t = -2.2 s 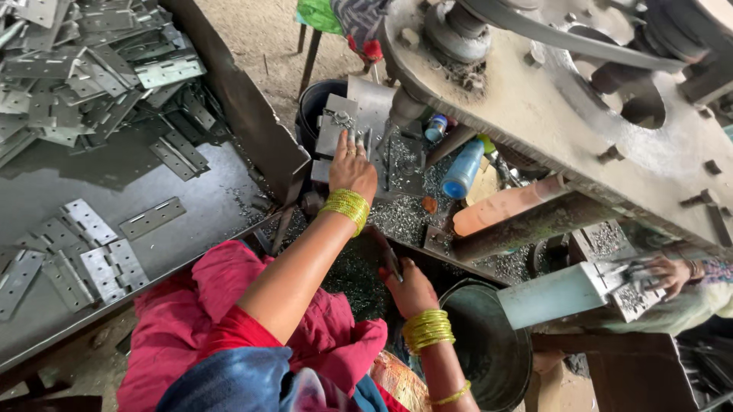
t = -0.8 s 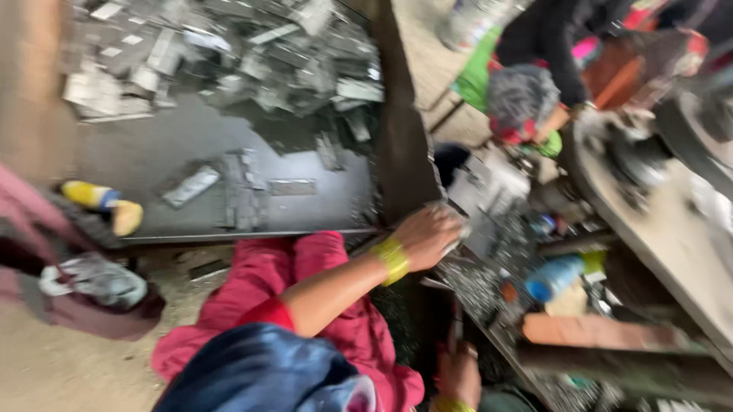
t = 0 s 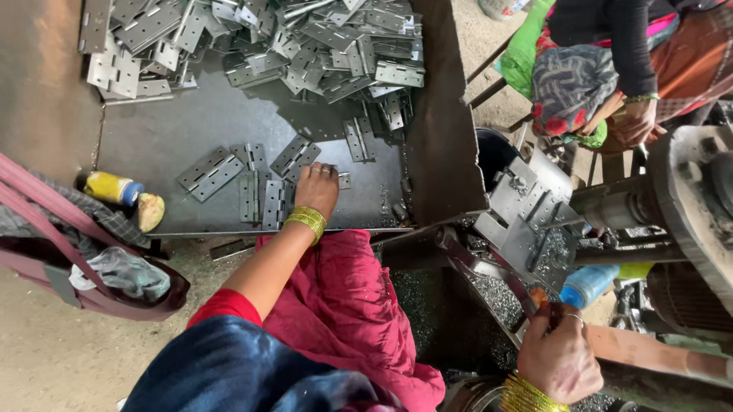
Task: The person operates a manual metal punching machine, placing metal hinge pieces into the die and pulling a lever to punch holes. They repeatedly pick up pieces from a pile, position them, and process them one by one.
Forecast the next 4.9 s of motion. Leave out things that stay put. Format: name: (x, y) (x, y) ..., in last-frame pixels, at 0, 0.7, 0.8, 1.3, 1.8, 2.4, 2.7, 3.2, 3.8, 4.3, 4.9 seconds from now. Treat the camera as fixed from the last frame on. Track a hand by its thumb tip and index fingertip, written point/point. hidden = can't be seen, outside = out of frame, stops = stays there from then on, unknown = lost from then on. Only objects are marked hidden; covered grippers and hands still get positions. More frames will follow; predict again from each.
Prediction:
bent metal lever handle: (515, 286) (526, 305) (526, 305) (526, 305) (502, 309) (469, 314) (463, 315) (473, 317) (468, 316) (459, 324) (506, 310)
steel butt hinge: (332, 181) (440, 269) (446, 282) (448, 291) (522, 243) (525, 231) (526, 229) (532, 223) (537, 209) (542, 203) (523, 260)
left hand: (329, 177)/(330, 165) (429, 269)/(438, 241) (442, 285)/(447, 262) (430, 262)/(439, 259) (498, 253)/(502, 231) (506, 247)/(499, 237) (497, 247)/(490, 243) (506, 246)/(501, 235) (513, 231)/(512, 217) (520, 220)/(518, 205) (490, 262)/(500, 254)
right hand: (545, 308)/(558, 319) (420, 305)/(449, 279) (424, 306)/(445, 287) (453, 301)/(463, 279) (504, 341)/(528, 313) (459, 336)/(478, 328) (456, 341)/(468, 339) (464, 337)/(479, 337) (462, 341)/(475, 339) (454, 347)/(464, 345) (526, 324)/(548, 323)

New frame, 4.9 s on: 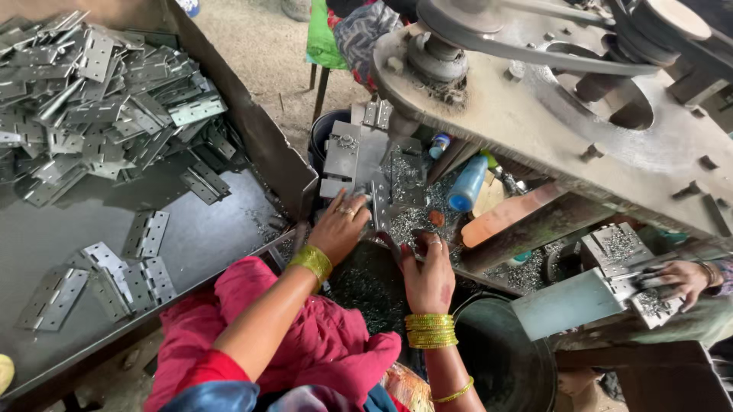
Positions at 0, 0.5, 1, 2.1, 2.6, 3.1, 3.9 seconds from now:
bent metal lever handle: (391, 247) (392, 245) (388, 273) (393, 282) (392, 277) (395, 259) (395, 237)
steel butt hinge: (376, 200) (366, 181) (367, 173) (363, 155) (364, 148) (366, 147) (363, 133)
left hand: (365, 218)/(368, 206) (369, 202)/(363, 195) (377, 200)/(367, 194) (372, 183)/(372, 173) (376, 183)/(371, 181) (373, 176)/(367, 172) (185, 234)/(173, 227)
right hand: (407, 248)/(423, 236) (406, 249)/(416, 239) (394, 290)/(408, 279) (391, 299)/(402, 294) (390, 291)/(406, 288) (393, 284)/(409, 278) (413, 233)/(428, 227)

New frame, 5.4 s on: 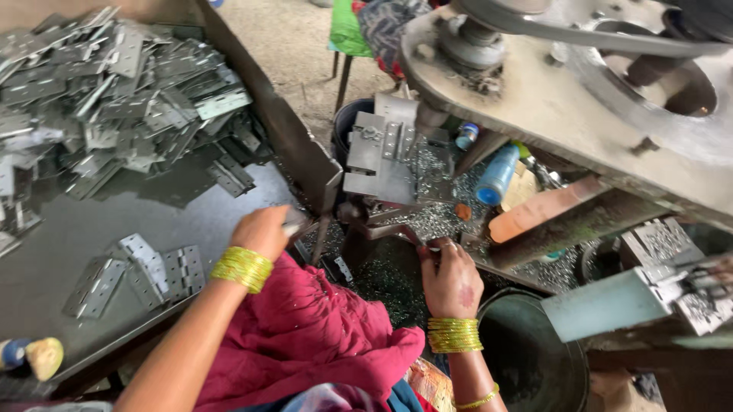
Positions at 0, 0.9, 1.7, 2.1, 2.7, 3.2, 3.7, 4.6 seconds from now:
bent metal lever handle: (410, 237) (418, 254) (415, 271) (414, 270) (412, 280) (417, 243) (423, 241) (416, 243)
steel butt hinge: (293, 222) (391, 167) (392, 157) (394, 144) (396, 135) (394, 173) (400, 158) (391, 161)
left hand: (289, 228)/(293, 216) (402, 188)/(390, 175) (394, 186)/(389, 180) (398, 170)/(392, 161) (397, 159)/(392, 143) (399, 205)/(389, 187) (418, 177)/(414, 175) (401, 183)/(387, 170)
right hand: (426, 249)/(435, 247) (419, 273)/(432, 263) (409, 299)/(423, 292) (414, 285)/(429, 282) (409, 295)/(422, 291) (422, 256)/(438, 239) (422, 246)/(435, 233) (419, 261)/(434, 249)

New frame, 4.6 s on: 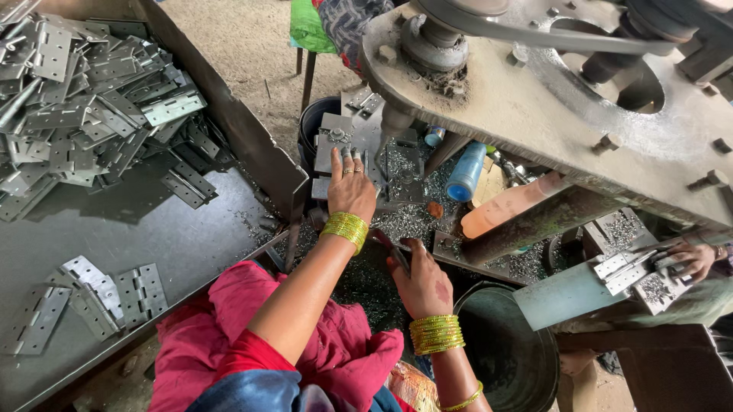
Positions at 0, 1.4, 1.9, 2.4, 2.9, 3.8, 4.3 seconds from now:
bent metal lever handle: (391, 248) (388, 279) (392, 260) stops
steel butt hinge: (361, 167) (360, 154) (359, 151) stops
left hand: (372, 187)/(357, 174) (363, 179)/(360, 174) (358, 177)/(358, 169) stops
right hand: (394, 267)/(409, 253) (389, 294)/(403, 286) (394, 288)/(405, 279) (394, 288)/(403, 277) (387, 287)/(404, 277) (388, 284)/(404, 273) (395, 289)/(406, 281)

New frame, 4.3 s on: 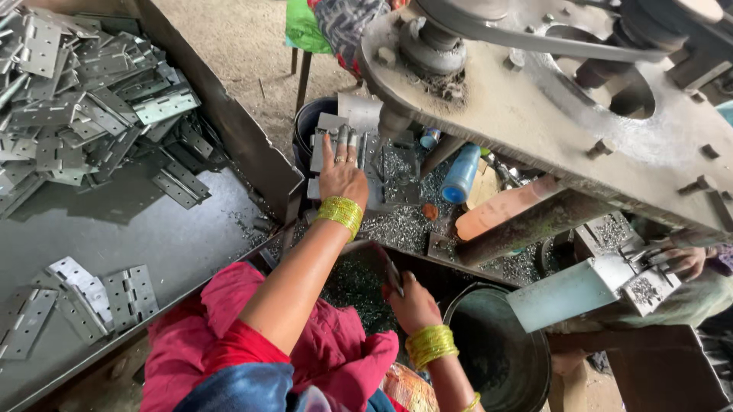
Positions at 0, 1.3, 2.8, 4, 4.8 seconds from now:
bent metal lever handle: (388, 267) (395, 240) (387, 250) (389, 268) (386, 278)
steel butt hinge: (355, 149) (360, 126) stops
steel butt hinge: (131, 296) (110, 297) (357, 169) (357, 158) (360, 137)
left hand: (352, 180)/(349, 178) (143, 260)/(140, 255) (367, 190)/(355, 192) (362, 184)/(355, 182) (363, 166)/(360, 153)
right hand: (390, 292)/(400, 283) (427, 234)/(436, 229) (389, 271)/(404, 253) (393, 295)/(404, 285) (382, 304)/(394, 299)

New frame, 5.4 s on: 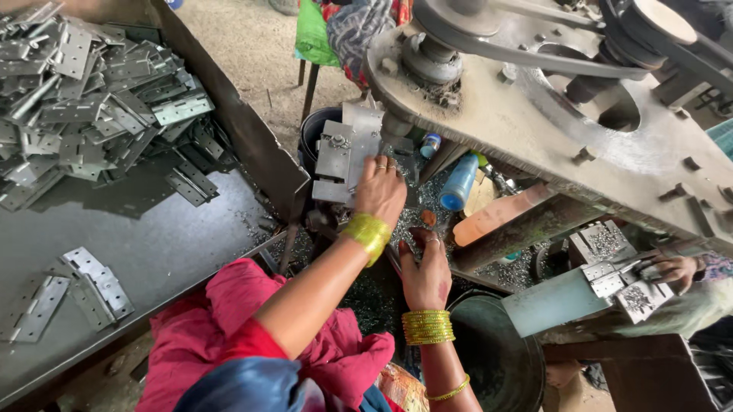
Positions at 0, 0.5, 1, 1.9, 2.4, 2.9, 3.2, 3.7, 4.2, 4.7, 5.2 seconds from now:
bent metal lever handle: (393, 257) (384, 248) (388, 263) (387, 264) (384, 272) (386, 255) (387, 233) (386, 241) (378, 241) (380, 247) (377, 264)
steel butt hinge: (383, 167) (362, 175) (362, 180) (360, 157) (364, 147) stops
steel butt hinge: (95, 302) (95, 302) (95, 302) (95, 302) (95, 302) (95, 302) (84, 297) (56, 276) (328, 184) (357, 179) (359, 174)
left hand: (391, 185)/(390, 179) (367, 204)/(356, 199) (365, 201)/(355, 201) (364, 180)/(356, 169) (363, 179)/(355, 175) (287, 234)/(295, 221) (113, 272)/(101, 251) (116, 277)/(91, 271) (318, 193)/(315, 175) (356, 207)/(350, 209) (358, 198)/(350, 191)
right hand: (404, 244)/(417, 233) (392, 262)/(404, 250) (391, 291)/(401, 282) (387, 292)/(401, 289) (386, 302)/(400, 294) (403, 273)/(412, 264) (419, 219)/(430, 215) (402, 235)/(416, 229) (392, 255)/(404, 245) (385, 261)/(395, 249) (377, 293)/(392, 284)

